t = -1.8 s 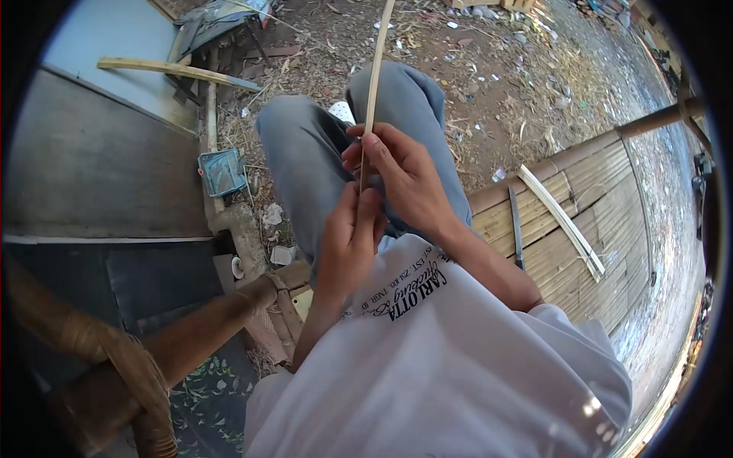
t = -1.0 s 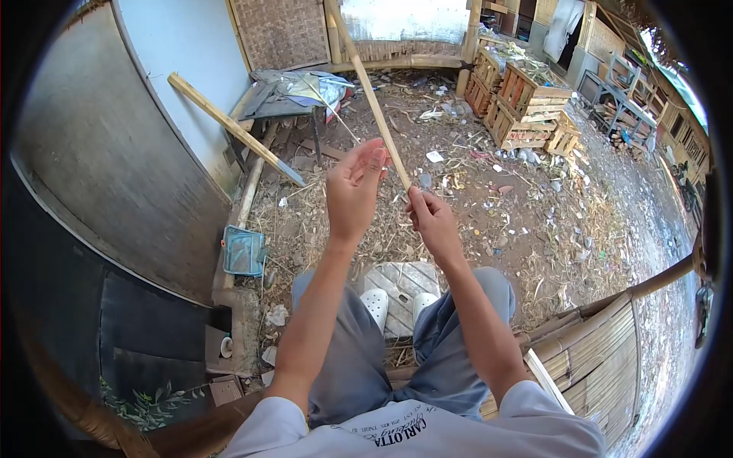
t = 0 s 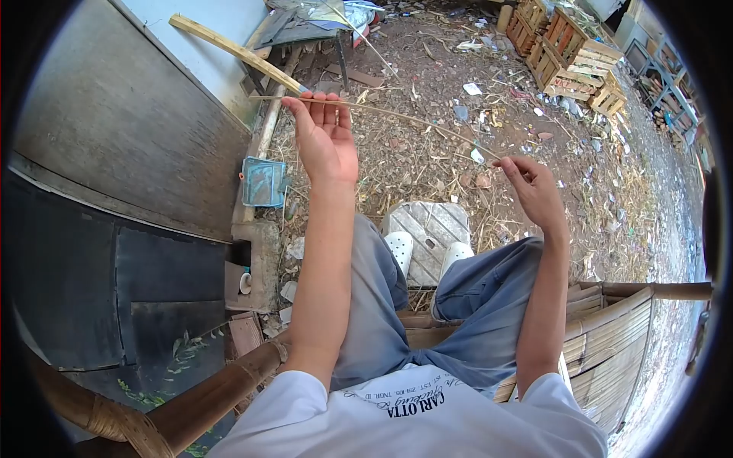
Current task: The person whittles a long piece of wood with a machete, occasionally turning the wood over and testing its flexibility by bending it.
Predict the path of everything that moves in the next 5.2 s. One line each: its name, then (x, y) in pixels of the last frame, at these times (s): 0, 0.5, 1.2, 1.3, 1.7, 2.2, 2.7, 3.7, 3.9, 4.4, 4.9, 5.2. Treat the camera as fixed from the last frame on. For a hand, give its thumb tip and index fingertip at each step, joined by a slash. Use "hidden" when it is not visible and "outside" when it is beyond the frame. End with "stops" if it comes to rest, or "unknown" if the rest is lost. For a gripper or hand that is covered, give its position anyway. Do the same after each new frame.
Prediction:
long thin bamboo strip: (384, 111) (380, 123) (385, 127) (384, 126) (434, 252) (449, 285) (458, 291) (471, 283) (472, 283) (472, 284) (468, 282) (466, 281)
machete with black handle: (517, 386) (517, 386) (517, 386) (517, 386) (517, 386) (517, 386) (535, 381) (547, 265) (541, 264) (575, 267) (561, 261) (566, 259)
left hand: (284, 96)/(310, 93) (279, 93)/(302, 97) (257, 115)/(282, 107) (259, 111)/(286, 100) (336, 254)/(317, 231) (391, 287)/(403, 274) (417, 300)/(422, 283) (415, 298)/(420, 283) (419, 300)/(423, 285) (417, 301)/(422, 286) stops
right hand: (503, 161)/(503, 165) (495, 173)/(495, 172) (489, 163)/(491, 156) (486, 161)/(486, 157) (507, 263)/(513, 257) (545, 354)/(560, 350) (530, 389)/(522, 390) (550, 278)/(543, 293) (539, 278)/(532, 294) (573, 273)/(560, 288) (555, 269)/(547, 286) (566, 264)/(557, 281)

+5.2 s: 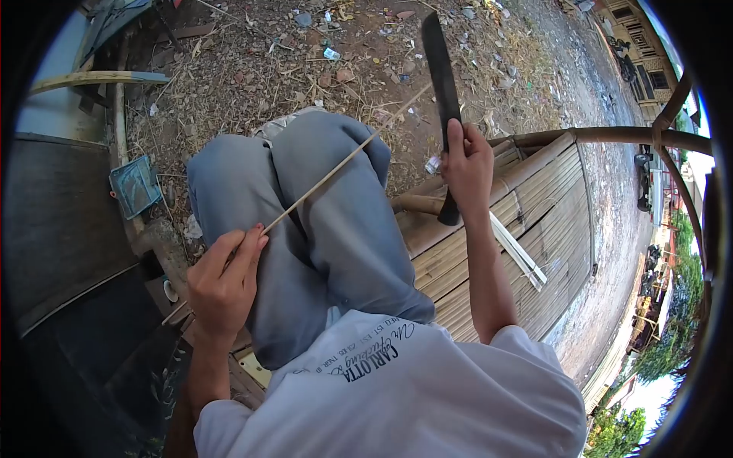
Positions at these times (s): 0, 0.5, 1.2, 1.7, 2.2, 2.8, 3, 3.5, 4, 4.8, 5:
long thin bamboo strip: (314, 188) (306, 193) (302, 202) (312, 198) (326, 207) (322, 203) (323, 205) (309, 219) (259, 249) (264, 266) (295, 239)
machete with black handle: (450, 114) (389, 134) (399, 121) (452, 93) (401, 150) (372, 164) (428, 139) (392, 159) (376, 172) (319, 212) (337, 209)
left hand: (263, 238)/(257, 226) (261, 239)/(255, 227) (263, 239)/(258, 229) (262, 250)/(256, 232) (276, 254)/(268, 244) (273, 246)/(269, 234) (273, 244)/(269, 234) (280, 246)/(274, 237) (176, 302)/(161, 278) (249, 283)/(234, 284) (261, 280)/(247, 284)
right hand: (452, 120)/(448, 144) (415, 143)/(421, 160) (416, 133)/(423, 149) (469, 94)/(462, 118) (419, 159)/(426, 177) (400, 173)/(413, 192) (440, 138)/(440, 158) (433, 145)/(435, 170) (444, 138)/(436, 161) (405, 155)/(406, 182) (394, 175)/(399, 194)

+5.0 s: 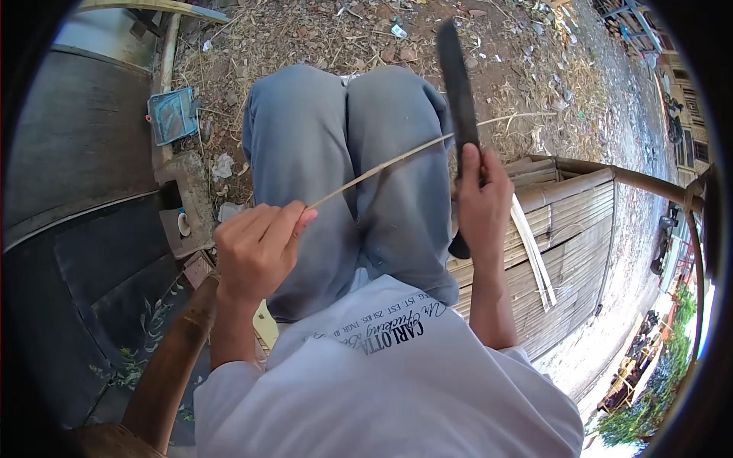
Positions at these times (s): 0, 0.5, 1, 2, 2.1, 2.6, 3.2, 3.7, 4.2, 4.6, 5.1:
long thin bamboo strip: (364, 176) (381, 177) (394, 172) (406, 172) (407, 173) (403, 170) (413, 169) (406, 164) (403, 165) (414, 106) (436, 101)
machete with black handle: (465, 132) (399, 165) (416, 158) (423, 155) (446, 144) (427, 151) (396, 175) (479, 112) (451, 139) (420, 118) (385, 154)
left hand: (316, 210)/(298, 211) (344, 208)/(332, 204) (342, 212)/(334, 209) (318, 216)/(321, 247) (306, 215)/(316, 255) (316, 217)/(314, 249) (329, 221)/(325, 255) (307, 238)/(297, 276) (306, 229)/(315, 263) (371, 194)/(380, 210) (390, 189)/(388, 224)
right hand: (468, 145)/(466, 166) (428, 184)/(432, 204) (423, 189)/(434, 212) (430, 175)/(438, 198) (450, 161)/(453, 185) (421, 183)/(430, 201) (412, 208)/(423, 222) (480, 118)/(477, 142) (451, 162)/(449, 179) (453, 188)/(454, 146) (451, 188)/(456, 169)

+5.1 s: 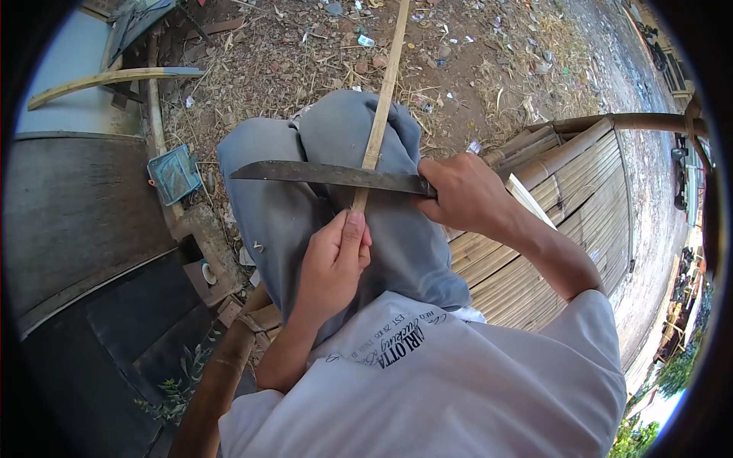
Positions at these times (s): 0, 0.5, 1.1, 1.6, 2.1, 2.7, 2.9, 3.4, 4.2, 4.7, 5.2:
long thin bamboo strip: (381, 114) (376, 113) (396, 119) (396, 114) (425, 117) (388, 103) (385, 105) (390, 116) (297, 77) (280, 43) (294, 46)
machete with black handle: (355, 177) (354, 171) (375, 129) (361, 164) (486, 104) (403, 57) (478, 46) (445, 74) (264, 213) (265, 198) (279, 219)
left hand: (357, 214)/(366, 246) (375, 198)/(380, 234) (381, 196)/(396, 221) (378, 190)/(381, 222) (393, 203)/(399, 236) (371, 204)/(372, 225) (356, 223)/(370, 248) (319, 258)/(333, 279) (294, 223)/(314, 251) (278, 207)/(307, 238) (283, 214)/(299, 252)
right hand: (429, 193)/(429, 173) (424, 187)/(423, 165) (430, 163)/(439, 153) (419, 170)/(426, 157) (473, 100)/(477, 106) (426, 94)/(439, 102) (474, 80)/(482, 94) (415, 98)/(408, 107) (357, 187)/(345, 163) (355, 187)/(355, 170) (349, 185)/(356, 173)

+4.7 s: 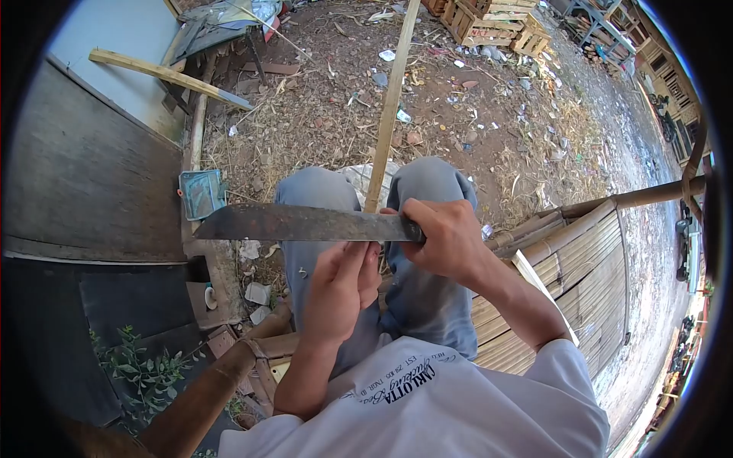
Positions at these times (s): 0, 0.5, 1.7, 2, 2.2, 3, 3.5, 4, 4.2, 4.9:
long thin bamboo strip: (389, 114) (391, 118) (414, 200) (398, 240) (416, 226) (424, 218) (413, 218) (409, 216) (410, 212) (414, 223)
machete with black handle: (332, 226) (339, 245) (509, 111) (508, 174) (503, 178) (428, 204) (474, 182) (417, 206) (424, 197) (415, 202)
left hand: (360, 228)/(374, 256) (354, 237)/(360, 268) (315, 305)/(306, 322) (311, 279)/(299, 285) (324, 241)/(320, 229) (379, 236)/(381, 221) (373, 234)/(379, 220) (375, 231)/(382, 219) (377, 229)/(383, 218) (384, 235)/(382, 227)
right hand: (404, 233)/(409, 219) (401, 230)/(408, 222) (490, 120)/(476, 135) (478, 183)/(476, 179) (472, 197)/(473, 193) (449, 241)/(446, 217) (482, 231)/(482, 209) (443, 249)/(443, 218) (449, 235)/(450, 206) (442, 247)/(443, 216)

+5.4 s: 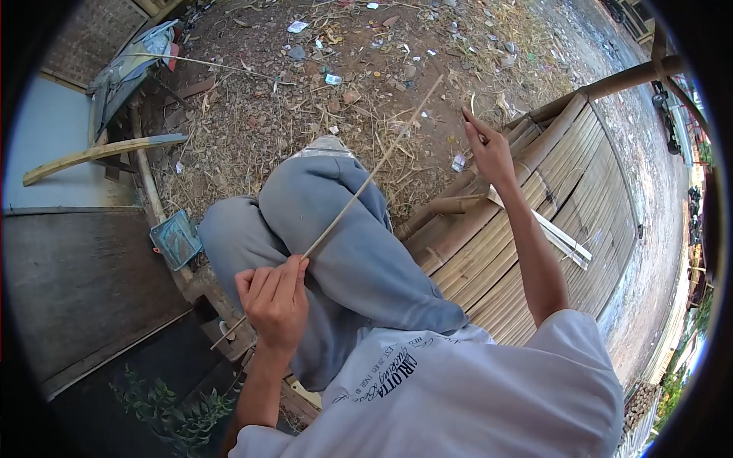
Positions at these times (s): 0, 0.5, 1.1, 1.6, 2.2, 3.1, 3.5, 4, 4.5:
long thin bamboo strip: (338, 216) (238, 176) (198, 286) (201, 309) (175, 330) (140, 314) (122, 368) (119, 378) (117, 389)
machete with black handle: (466, 114) (454, 143) (498, 120) (505, 284) (482, 182) (305, 256) (276, 230) (292, 198) (272, 244)
left hand: (303, 255)/(293, 250) (224, 235)/(234, 236) (200, 311)/(230, 305) (202, 325)/(223, 314) (178, 349)/(206, 334) (147, 330)/(170, 324) (154, 391)/(171, 388) unknown
right hand: (465, 117)/(466, 94) (455, 168)/(452, 151) (499, 137)/(477, 125) (491, 260)/(497, 258) (476, 205)/(481, 197) (298, 221)/(293, 234) (269, 206)/(266, 215) (280, 194)/(277, 204) (254, 209)/(254, 216)

